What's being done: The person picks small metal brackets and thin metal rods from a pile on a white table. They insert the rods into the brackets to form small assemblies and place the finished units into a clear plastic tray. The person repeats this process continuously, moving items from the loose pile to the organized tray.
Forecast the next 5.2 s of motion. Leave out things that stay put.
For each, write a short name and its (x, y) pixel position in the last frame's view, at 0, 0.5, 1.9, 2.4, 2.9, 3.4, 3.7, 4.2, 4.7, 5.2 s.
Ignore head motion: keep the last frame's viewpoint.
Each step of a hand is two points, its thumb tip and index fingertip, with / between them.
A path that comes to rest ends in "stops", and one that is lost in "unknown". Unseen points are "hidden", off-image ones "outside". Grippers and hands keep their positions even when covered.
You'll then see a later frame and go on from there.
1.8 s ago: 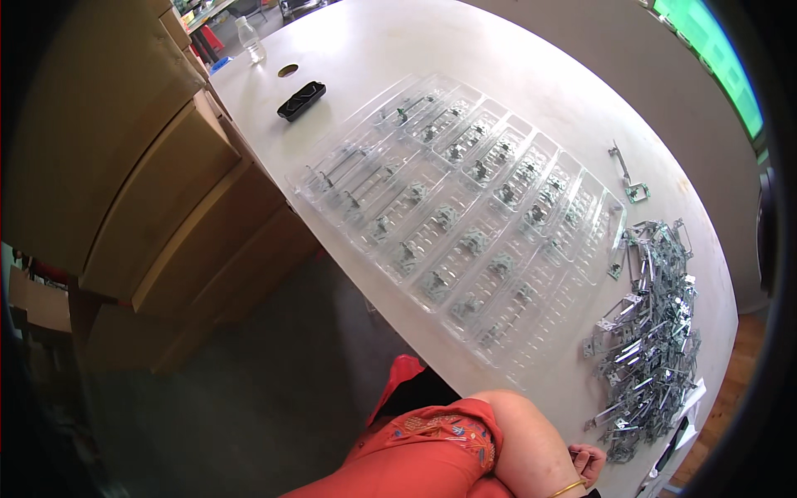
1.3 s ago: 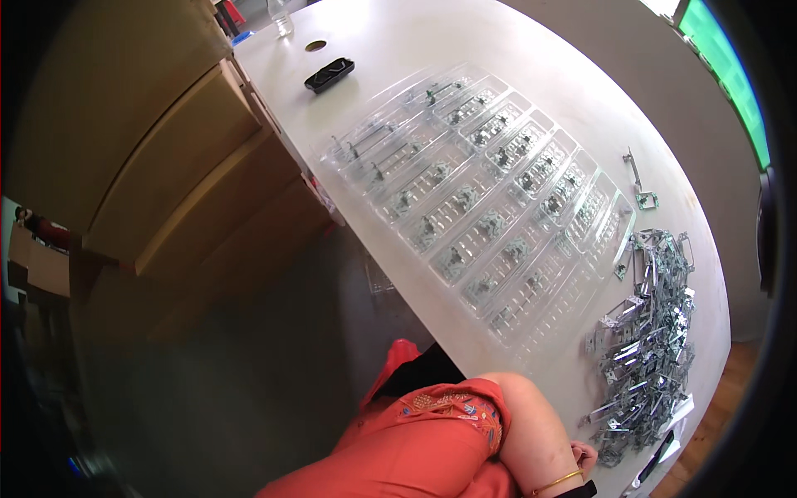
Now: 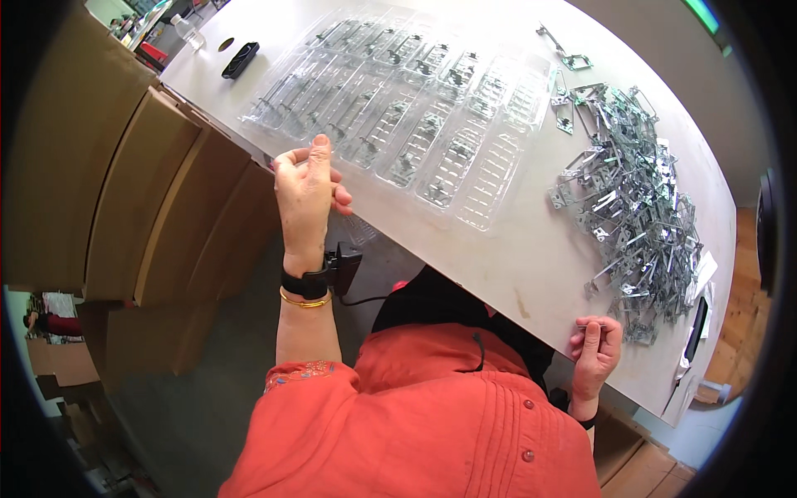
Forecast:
metal bracket with two end plates: hidden hidden hidden hidden hidden hidden hidden (617, 176) (619, 183) (613, 232)
left hand: (324, 133)/(318, 156) (319, 138)/(308, 152) (298, 147)/(283, 145) (582, 248)/(584, 220) (599, 175)/(589, 156) (599, 172)/(589, 163) (610, 171)/(603, 168) (615, 170)/(609, 167) (617, 175)/(612, 173) (611, 219)/(608, 213)
right hand: (593, 325)/(591, 324) (593, 325)/(590, 325) (581, 324)/(579, 324) (573, 327)/(573, 325) (569, 332)/(570, 330) stops

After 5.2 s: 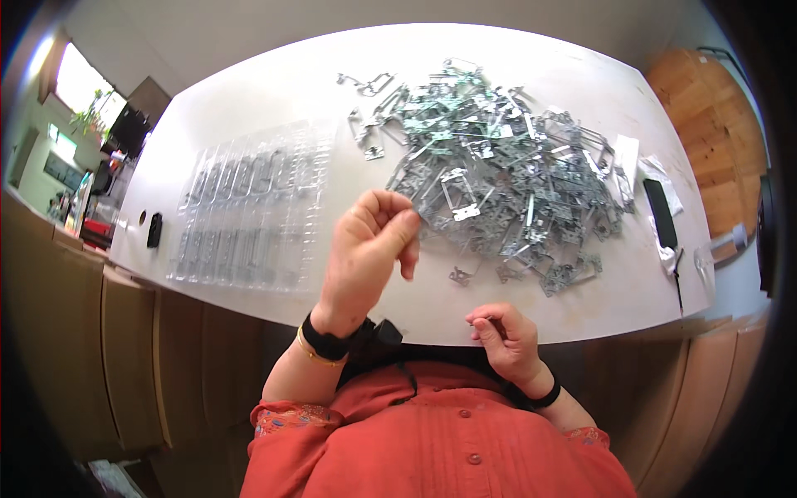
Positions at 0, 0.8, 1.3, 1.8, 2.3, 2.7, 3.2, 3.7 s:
metal bracket with two end plates: (426, 222) (407, 278) (426, 288) (423, 287) (432, 291) (414, 294) stops
small thin metal rod: (471, 322) hidden hidden hidden hidden (465, 314) (452, 294) (461, 269)
left hand: (412, 214)/(411, 210) (427, 298)/(416, 273) (443, 311)/(428, 289) (447, 312)/(446, 293) (431, 305)/(428, 292) (385, 305)/(396, 286) (392, 312)/(380, 277) (394, 312)/(391, 282)
right hand: (476, 322)/(476, 317) (491, 312)/(492, 310) (493, 310)/(495, 309) (493, 306)/(494, 304) (492, 307)/(491, 306) (473, 312)/(473, 307) (459, 295)/(458, 287) (466, 273)/(467, 264)

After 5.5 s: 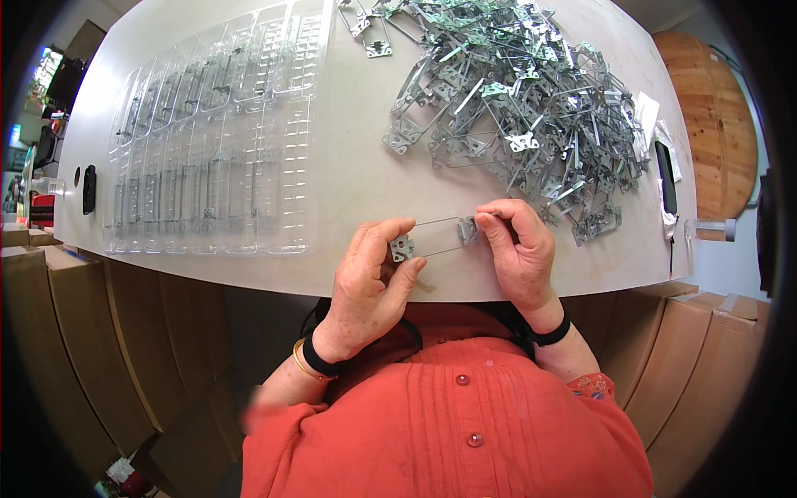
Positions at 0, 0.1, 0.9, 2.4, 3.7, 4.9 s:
metal bracket with two end plates: (433, 238) (433, 238) (432, 234) (432, 233) (430, 236) (424, 218)
small thin metal rod: (473, 217) (474, 217) (477, 223) (475, 231) (456, 257) (456, 247)
left hand: (414, 261)/(410, 223) (414, 261)/(410, 223) (408, 257)/(406, 219) (409, 256)/(405, 219) (413, 225)/(402, 185) (418, 239)/(412, 205)

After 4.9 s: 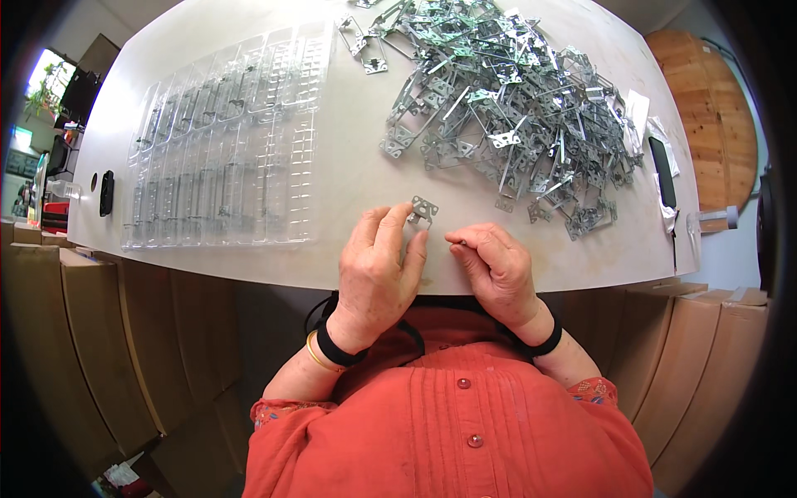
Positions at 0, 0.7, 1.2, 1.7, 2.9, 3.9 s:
metal bracket with two end plates: (420, 217) (438, 242) (450, 255) (453, 255) (453, 254) (443, 242)
small thin metal rod: (451, 244) (475, 236) (465, 234) stops
left hand: (415, 237)/(407, 205) (430, 268)/(429, 225) (440, 276)/(446, 240) (443, 277)/(450, 239) (441, 276)/(449, 240) (433, 268)/(437, 230)
right hand: (456, 248)/(454, 236) (479, 239)/(479, 233) (473, 234)/(475, 228) (468, 236)/(473, 229) stops

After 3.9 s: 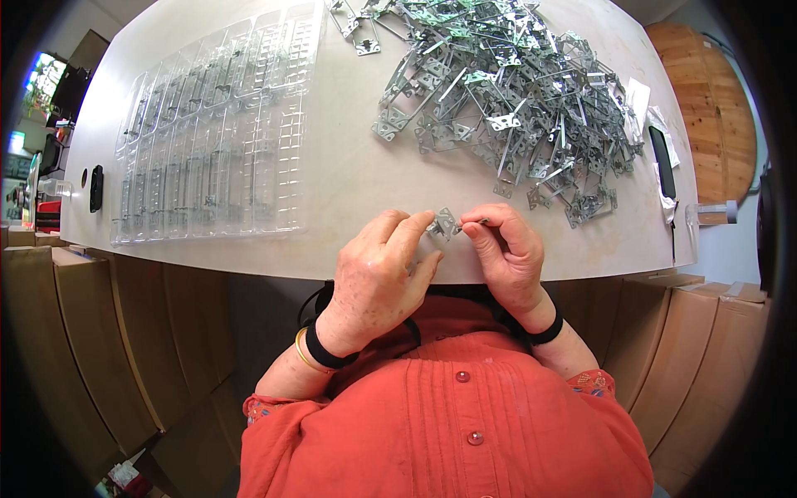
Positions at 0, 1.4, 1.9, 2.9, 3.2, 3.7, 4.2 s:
metal bracket with two end plates: (440, 229) (439, 230) (441, 230) (465, 216) (432, 218) (425, 210) (425, 208)
small thin metal rod: (463, 225) (459, 229) (458, 229) (484, 228) (477, 233) (475, 228) (472, 229)
left hand: (429, 255)/(433, 217) (432, 255)/(433, 216) (432, 254)/(433, 216) (464, 228)/(455, 191) (444, 233)/(420, 202) (417, 242)/(403, 210) (411, 239)/(408, 224)
right hand: (466, 227)/(468, 218) (462, 228)/(467, 222) (461, 229)/(467, 223) (508, 232)/(505, 222) (488, 231)/(486, 224) (486, 226)/(483, 222) (479, 227)/(478, 224)

